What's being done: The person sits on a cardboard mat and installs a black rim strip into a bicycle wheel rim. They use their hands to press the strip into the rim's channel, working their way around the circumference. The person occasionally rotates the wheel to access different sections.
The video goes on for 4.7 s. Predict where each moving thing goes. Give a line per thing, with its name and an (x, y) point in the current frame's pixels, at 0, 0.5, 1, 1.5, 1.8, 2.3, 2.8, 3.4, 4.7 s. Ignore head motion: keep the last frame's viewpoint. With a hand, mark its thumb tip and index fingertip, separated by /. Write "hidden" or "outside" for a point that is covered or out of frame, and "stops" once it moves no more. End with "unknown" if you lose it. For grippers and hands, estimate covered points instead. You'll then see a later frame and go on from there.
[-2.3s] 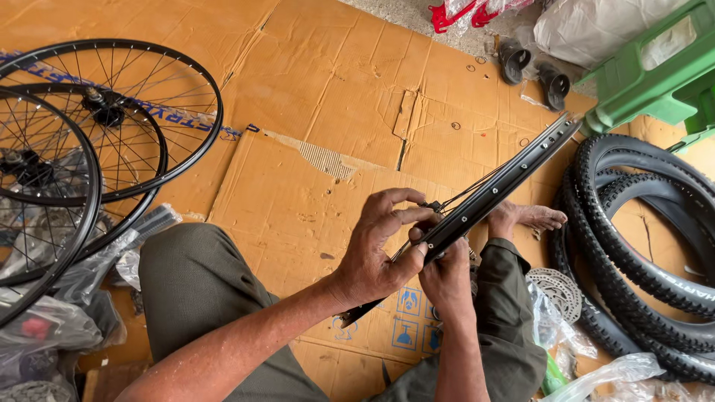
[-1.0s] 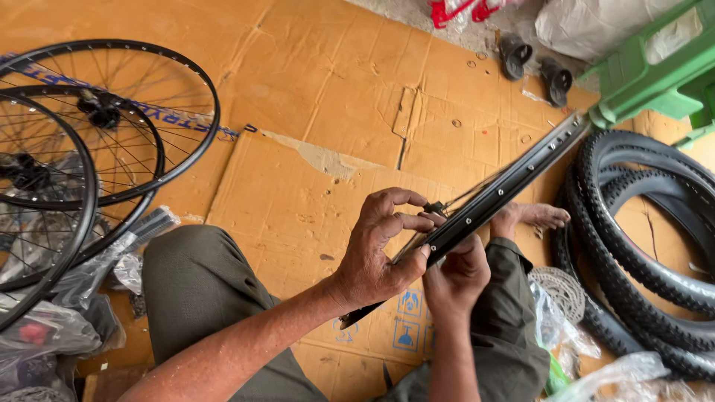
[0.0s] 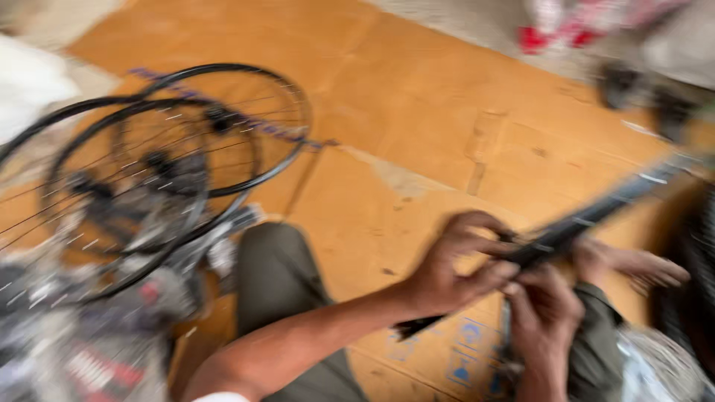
black spoked bicycle wheel: (545, 245) (540, 250) (531, 250) (531, 251) (533, 243) (543, 248) (532, 232) (530, 236) (547, 253)
small round metal spoke key: hidden (527, 275) (510, 291) (514, 285) (517, 282) (521, 276) (510, 265) hidden (515, 291)
left hand: (510, 270)/(508, 252) (515, 267)/(524, 243) (495, 281)/(512, 250) (493, 272)/(504, 247) (501, 274)/(511, 257) (506, 269)/(495, 229) (498, 265)/(507, 241) (505, 262)/(515, 244) (511, 268)/(517, 251)
right hand: (507, 275)/(514, 278) (529, 275)/(534, 258) (497, 270)/(499, 258) (510, 304)/(515, 285) (493, 286)/(488, 268) (503, 273)/(521, 252) (530, 247)/(542, 238) (517, 243)/(517, 227) (495, 270)/(512, 268)

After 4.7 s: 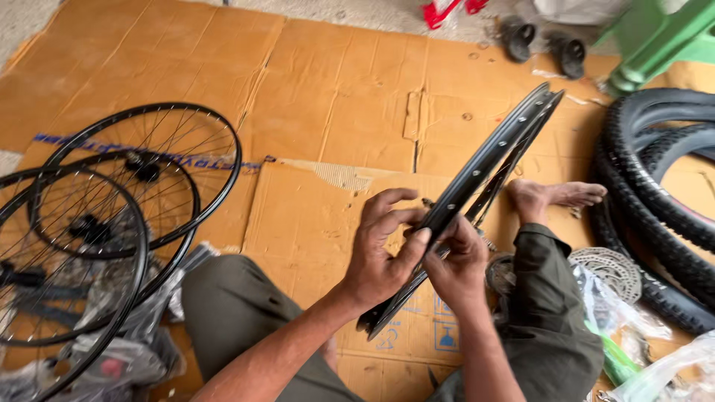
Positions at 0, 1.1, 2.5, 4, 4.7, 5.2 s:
left hand: (423, 234)/(425, 217) (415, 249)/(429, 213) (420, 241)/(417, 217) (424, 239)/(430, 222) (412, 239)/(414, 224) (427, 230)/(419, 212)
right hand: (421, 238)/(434, 232) (445, 238)/(430, 229) (432, 253)/(441, 252) (429, 241)/(425, 220) (421, 242)/(430, 219) (448, 222)/(451, 214)

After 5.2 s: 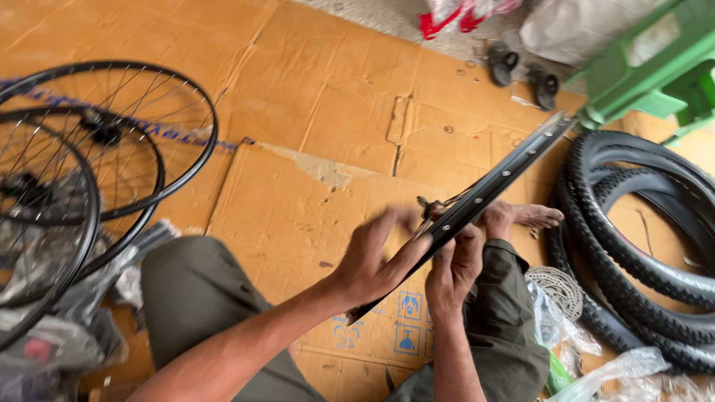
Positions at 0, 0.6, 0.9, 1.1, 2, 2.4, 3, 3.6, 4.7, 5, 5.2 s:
black spoked bicycle wheel: (458, 217) (443, 222) (441, 218) (443, 221) (440, 219) (451, 217) (436, 220) (442, 215) (440, 214) (431, 217) (434, 216)
left hand: (425, 239)/(418, 221) (411, 250)/(426, 216) (411, 249)/(424, 216) (410, 250)/(425, 218) (422, 248)/(427, 220) (424, 240)/(424, 212) (406, 248)/(417, 212) (401, 247)/(400, 224) (412, 244)/(420, 217) (403, 245)/(419, 211) (403, 246)/(417, 209)
right hand: (442, 233)/(445, 225) (437, 253)/(428, 244) (435, 253)/(431, 240) (445, 243)/(430, 237) (426, 236)/(437, 243) (424, 237)/(437, 244) (428, 238)/(415, 232) (399, 246)/(406, 226) (441, 225)/(441, 217) (427, 248)/(425, 236) (434, 247)/(421, 235)

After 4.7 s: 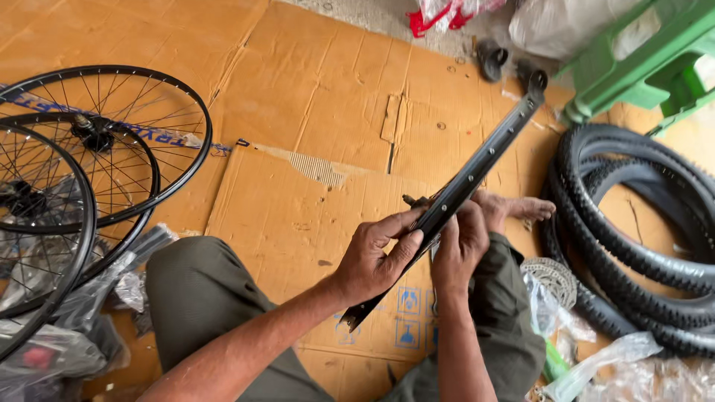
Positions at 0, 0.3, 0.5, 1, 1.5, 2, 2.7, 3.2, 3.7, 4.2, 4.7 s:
small round metal spoke key: hidden hidden hidden hidden (430, 249) hidden hidden hidden hidden (431, 245) (446, 236)
right hand: (445, 219)/(444, 212) (431, 242)/(428, 230) (437, 241)/(424, 230) (413, 253)/(411, 242) (422, 252)/(434, 243) (424, 248)/(432, 230) (406, 241)/(411, 231) (413, 243)/(426, 237) (433, 252)/(417, 222) (416, 243)/(427, 235) (436, 239)/(454, 231)

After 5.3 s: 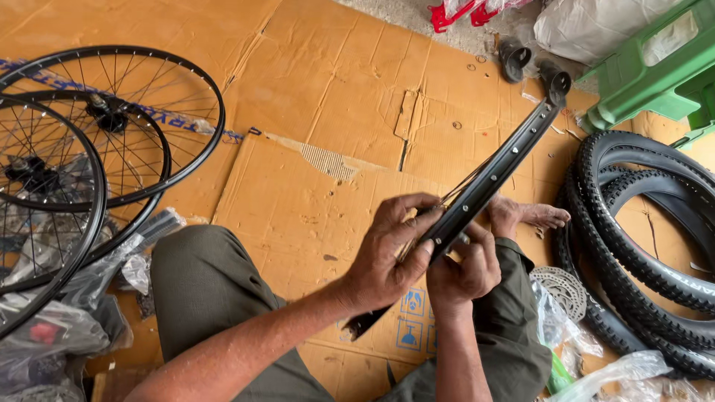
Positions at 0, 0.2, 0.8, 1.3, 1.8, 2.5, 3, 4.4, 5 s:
small round metal spoke key: (459, 242) hidden hidden hidden hidden hidden hidden hidden (452, 258)
left hand: (430, 247)/(443, 213) (425, 244)/(430, 223) (426, 232)/(430, 200) (430, 241)/(437, 215) (416, 236)/(433, 201) (416, 240)/(431, 212) (429, 234)/(417, 221) (415, 241)/(431, 208) (417, 243)/(431, 212)
right hand: (439, 231)/(453, 239) (432, 258)/(448, 239) (436, 254)/(431, 225) (453, 211)/(466, 207) (437, 233)/(429, 223) (428, 249)/(421, 232) (421, 244)/(426, 227) (432, 251)/(436, 235) (429, 242)/(442, 236)

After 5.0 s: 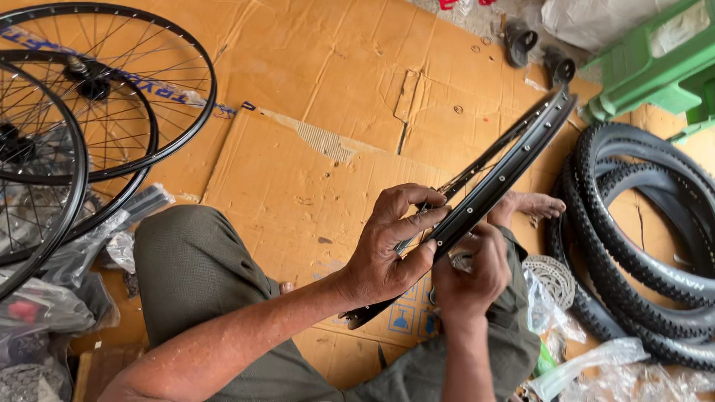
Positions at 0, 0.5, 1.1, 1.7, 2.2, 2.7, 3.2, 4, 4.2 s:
black spoked bicycle wheel: (463, 211) (472, 204) (461, 217) (465, 227) (464, 215) (465, 220) (458, 220) (472, 212) (463, 218)
small round metal spoke key: (460, 259) (459, 235) hidden hidden hidden hidden hidden hidden hidden
left hand: (428, 245)/(445, 213) (447, 230)/(433, 188) (438, 243)/(451, 211) (445, 249)/(435, 225) (438, 240)/(453, 210) (428, 247)/(435, 221) (428, 247)/(438, 231) (450, 243)/(455, 225) (434, 246)/(448, 213)
right hand: (437, 242)/(451, 236) (437, 234)/(448, 246) (450, 225)/(441, 219) (442, 253)/(450, 237) (420, 231)/(424, 220) (440, 247)/(431, 226) (429, 241)/(444, 218) (473, 225)/(475, 222) (446, 253)/(456, 236)

